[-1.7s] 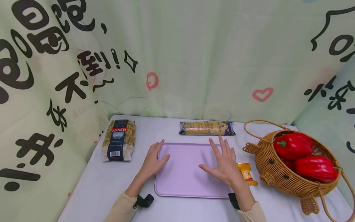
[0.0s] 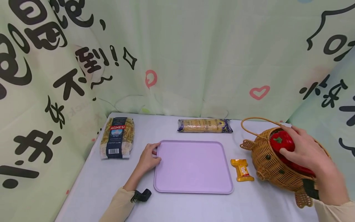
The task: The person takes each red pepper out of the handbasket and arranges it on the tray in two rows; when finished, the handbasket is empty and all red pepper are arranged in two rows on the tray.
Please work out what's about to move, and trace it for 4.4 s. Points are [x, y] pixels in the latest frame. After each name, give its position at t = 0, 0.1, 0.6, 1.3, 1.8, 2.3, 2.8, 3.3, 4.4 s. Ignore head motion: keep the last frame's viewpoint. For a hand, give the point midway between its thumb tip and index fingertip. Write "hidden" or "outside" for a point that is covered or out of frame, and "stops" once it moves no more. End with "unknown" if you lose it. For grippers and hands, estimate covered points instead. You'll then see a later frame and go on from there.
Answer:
red bell pepper: [283, 143] [284, 143] [285, 142] [289, 136] [288, 133] [286, 132] [279, 130] [267, 128] [230, 128]
right hand: [282, 138] [283, 138] [286, 138] [293, 132] [295, 130] [295, 130] [287, 127] [275, 126] [239, 127]

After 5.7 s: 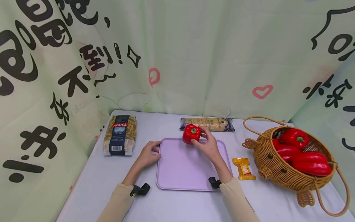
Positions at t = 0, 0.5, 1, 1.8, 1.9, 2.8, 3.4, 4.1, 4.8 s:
red bell pepper: [192, 134] [178, 138] [172, 140] stops
right hand: [200, 132] [186, 136] [180, 137] [184, 135] [187, 134] [229, 123] [262, 120] [301, 129] [333, 149]

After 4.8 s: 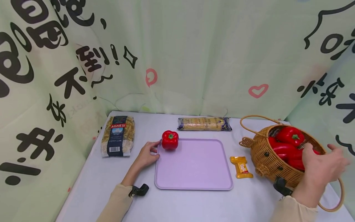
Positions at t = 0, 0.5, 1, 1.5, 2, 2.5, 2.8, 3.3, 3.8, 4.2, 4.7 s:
red bell pepper: [305, 158] [307, 158] [303, 154] [299, 150] [292, 141] [285, 137] [280, 132] [264, 128] [247, 127] [231, 129] [209, 134]
right hand: [327, 146] [317, 149] unknown

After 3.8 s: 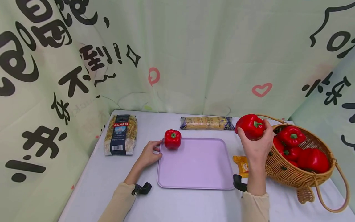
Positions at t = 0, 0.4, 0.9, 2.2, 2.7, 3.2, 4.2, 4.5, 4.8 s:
red bell pepper: [250, 127] [234, 128] [212, 133] [192, 138] stops
right hand: [255, 124] [238, 127] [215, 131] [196, 136] [193, 136] [194, 137] [201, 136] [211, 134] [222, 131]

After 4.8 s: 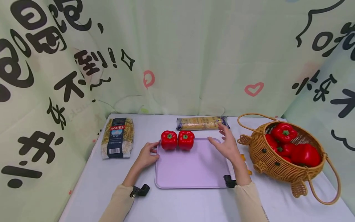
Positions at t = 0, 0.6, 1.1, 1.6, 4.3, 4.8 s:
right hand: [217, 130] [244, 122] [263, 120] [279, 118] unknown

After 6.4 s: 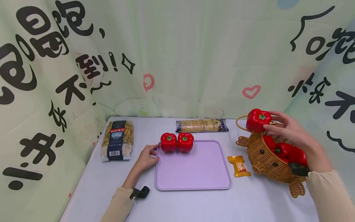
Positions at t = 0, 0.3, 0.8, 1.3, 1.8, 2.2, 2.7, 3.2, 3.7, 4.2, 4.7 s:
red bell pepper: [258, 121] [247, 120] [231, 123] [218, 130] [206, 138] [203, 142] stops
right hand: [269, 119] [257, 119] [239, 121] [226, 126] [214, 134] [211, 139] [209, 139] [210, 139] [213, 138] [219, 136] [236, 131]

